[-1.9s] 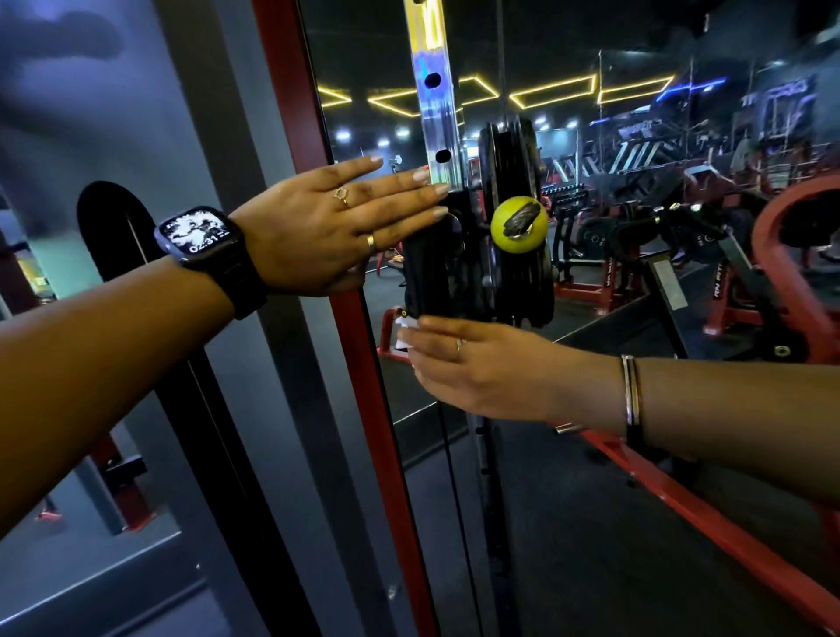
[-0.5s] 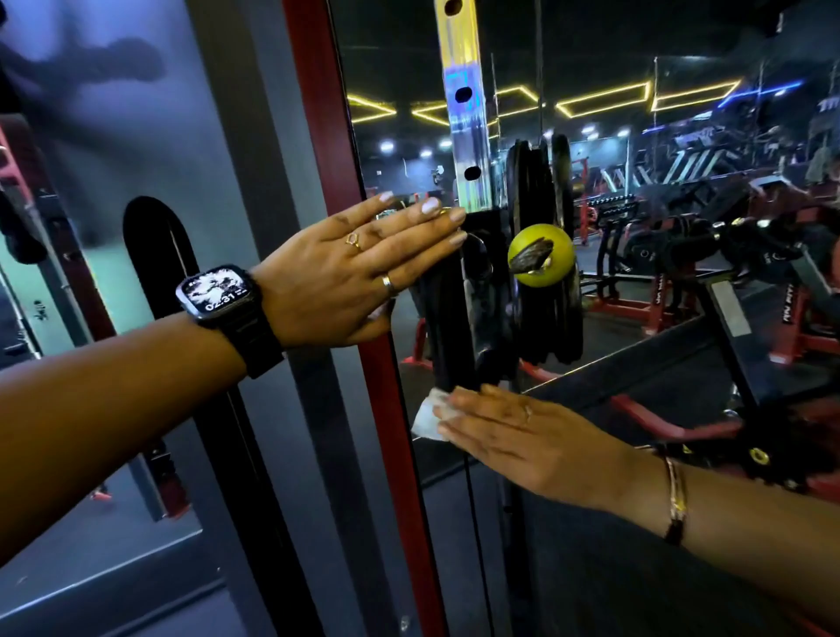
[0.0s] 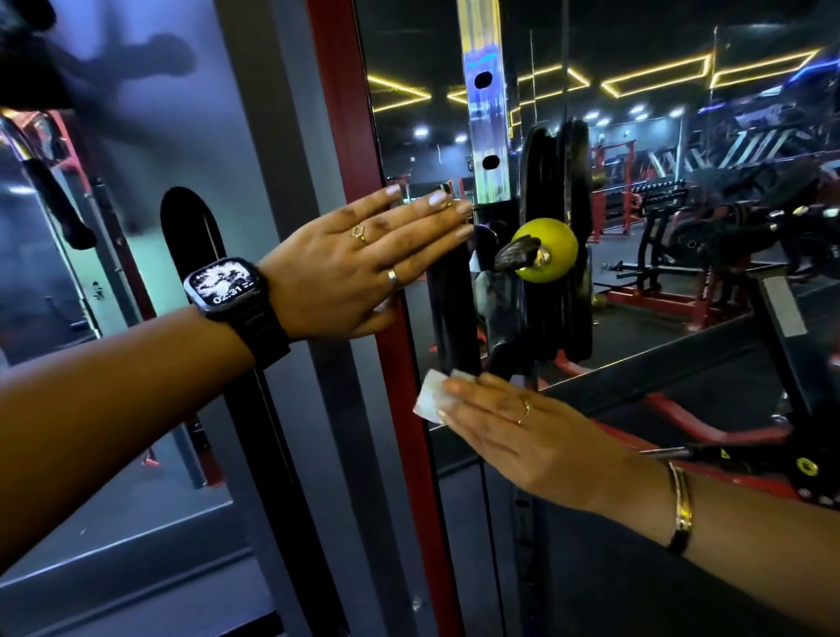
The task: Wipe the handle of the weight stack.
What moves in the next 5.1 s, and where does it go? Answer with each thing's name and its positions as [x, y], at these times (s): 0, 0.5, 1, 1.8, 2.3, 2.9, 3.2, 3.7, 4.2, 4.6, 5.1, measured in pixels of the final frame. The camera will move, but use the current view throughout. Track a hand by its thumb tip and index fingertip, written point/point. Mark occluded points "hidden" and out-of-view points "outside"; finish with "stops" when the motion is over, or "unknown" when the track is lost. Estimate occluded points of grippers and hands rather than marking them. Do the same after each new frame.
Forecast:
white cleaning wipe: [437, 397] [445, 343] [459, 311] [449, 326] [441, 302] [440, 318] [463, 351] [464, 358] [466, 365] [498, 358] [478, 323]
left hand: [391, 276]/[462, 211] [405, 270]/[461, 206] [449, 264]/[476, 211] [451, 250]/[455, 203] [459, 295]/[454, 245] [500, 364]/[519, 319] [521, 373]/[500, 319] [518, 377]/[514, 320] [508, 370]/[509, 321] [522, 381]/[512, 321] [515, 382]/[511, 321]
right hand: [480, 410]/[448, 391] [488, 376]/[464, 339] [485, 332]/[454, 276] [475, 375]/[461, 324] [450, 349]/[445, 308] [423, 361]/[451, 322] [430, 388]/[464, 356] [457, 365]/[501, 349] [439, 402]/[476, 369] [467, 369]/[502, 350] [466, 381]/[503, 362]

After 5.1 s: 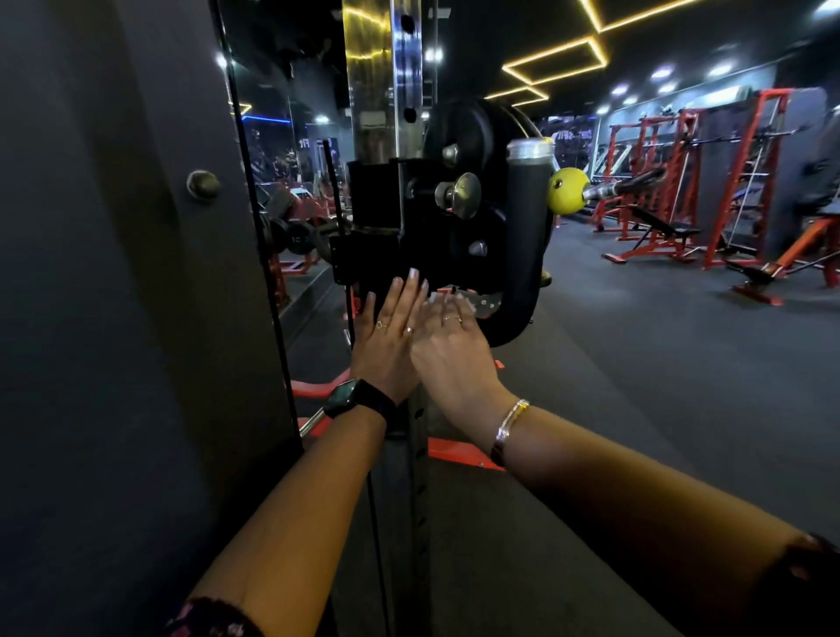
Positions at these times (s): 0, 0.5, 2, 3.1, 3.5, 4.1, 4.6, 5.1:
white cleaning wipe: [478, 266] [490, 223] [503, 196] [487, 311] [483, 151] [507, 148] stops
left hand: [425, 335]/[414, 279] [459, 357]/[459, 277] [480, 330]/[458, 279] [479, 329]/[459, 278] [478, 330]/[462, 280] [478, 328]/[465, 278] [529, 352]/[512, 267] [524, 354]/[510, 271]
right hand: [430, 340]/[437, 313] [530, 267]/[512, 243] [535, 238]/[517, 205] [509, 349]/[488, 317] [513, 166]/[500, 134] [537, 156]/[514, 135] [527, 139]/[506, 148] [529, 150]/[505, 143]

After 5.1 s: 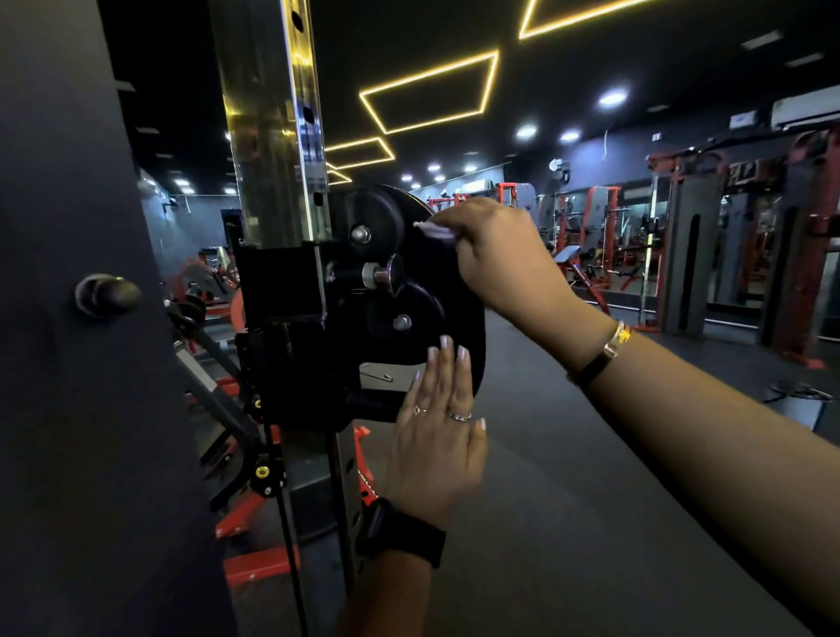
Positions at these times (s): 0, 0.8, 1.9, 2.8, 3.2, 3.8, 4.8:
white cleaning wipe: [436, 231] [437, 374] [416, 380] hidden hidden [407, 386] [431, 304]
left hand: [478, 419]/[458, 342] [415, 423]/[371, 365] [405, 420]/[363, 372] [378, 421]/[311, 377] unknown
right hand: [468, 233]/[432, 226] [464, 394]/[445, 363] [415, 443]/[415, 414] unknown

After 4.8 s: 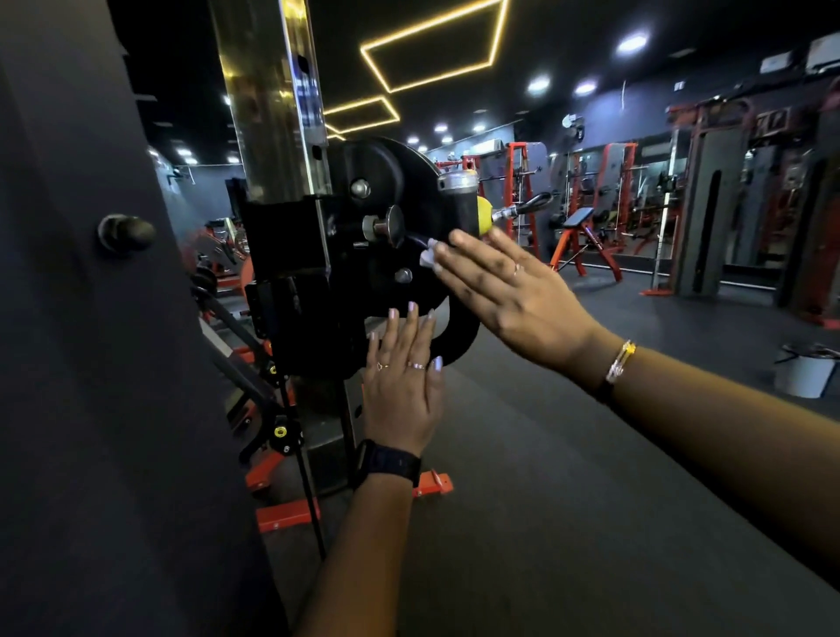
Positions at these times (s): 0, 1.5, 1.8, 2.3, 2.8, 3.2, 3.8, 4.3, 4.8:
white cleaning wipe: [429, 255] [460, 210] [468, 317] [472, 244] [479, 258] [471, 200] [451, 234] [464, 196] [472, 250]
left hand: [435, 348]/[426, 310] [471, 371]/[444, 299] [457, 369]/[443, 301] [467, 370]/[445, 300] [474, 370]/[445, 298] [474, 351]/[439, 278] [429, 287]/[435, 186] [412, 240]/[460, 177] [413, 243]/[467, 178]
right hand: [473, 278]/[445, 248] [481, 267]/[464, 213] [470, 365]/[463, 312] [490, 307]/[476, 236] [480, 284]/[488, 222] [443, 220]/[481, 164] [463, 298]/[449, 249] [455, 246]/[477, 179] [464, 280]/[479, 244]

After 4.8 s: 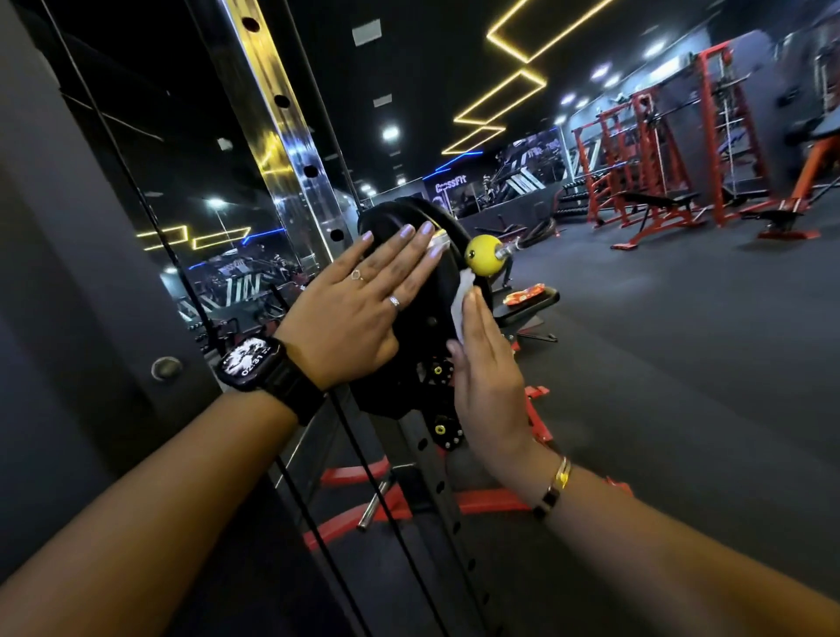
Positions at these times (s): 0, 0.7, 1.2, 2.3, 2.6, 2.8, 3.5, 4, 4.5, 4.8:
white cleaning wipe: [462, 302] [475, 332] [486, 349] [431, 283] [437, 380] [435, 335] [439, 325] [442, 318] [450, 374] [445, 422]
left hand: [394, 312]/[433, 239] [418, 318]/[465, 265] [432, 355]/[487, 301] [414, 299]/[458, 229] [412, 319]/[461, 259] [411, 339]/[457, 278] [405, 385]/[437, 322] [395, 427]/[396, 367] [401, 419]/[398, 368] [438, 437]/[417, 374]
right hand: [453, 336]/[473, 293] [479, 370]/[494, 319] [489, 389]/[476, 343] [477, 332]/[445, 281] [484, 406]/[443, 384] [473, 331]/[443, 313] [471, 405]/[463, 385] [476, 354]/[450, 323] [442, 432]/[437, 398] [466, 432]/[432, 407]

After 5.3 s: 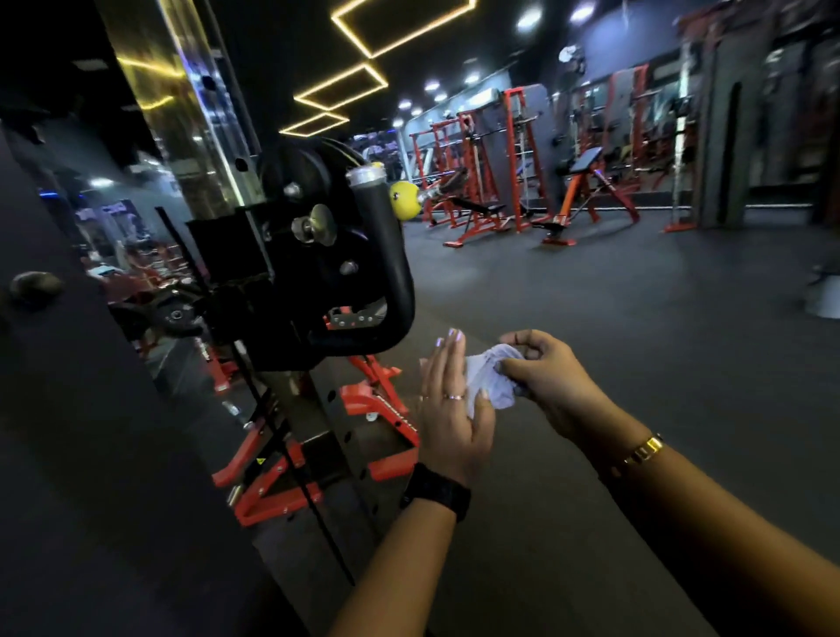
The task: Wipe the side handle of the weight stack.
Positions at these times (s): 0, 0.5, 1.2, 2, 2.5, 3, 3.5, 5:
white cleaning wipe: [492, 376] [694, 441] outside hidden hidden hidden hidden hidden
left hand: [477, 387]/[454, 330] [687, 428]/[678, 403] outside unknown
right hand: [499, 367]/[497, 348] [728, 424]/[698, 411] outside unknown

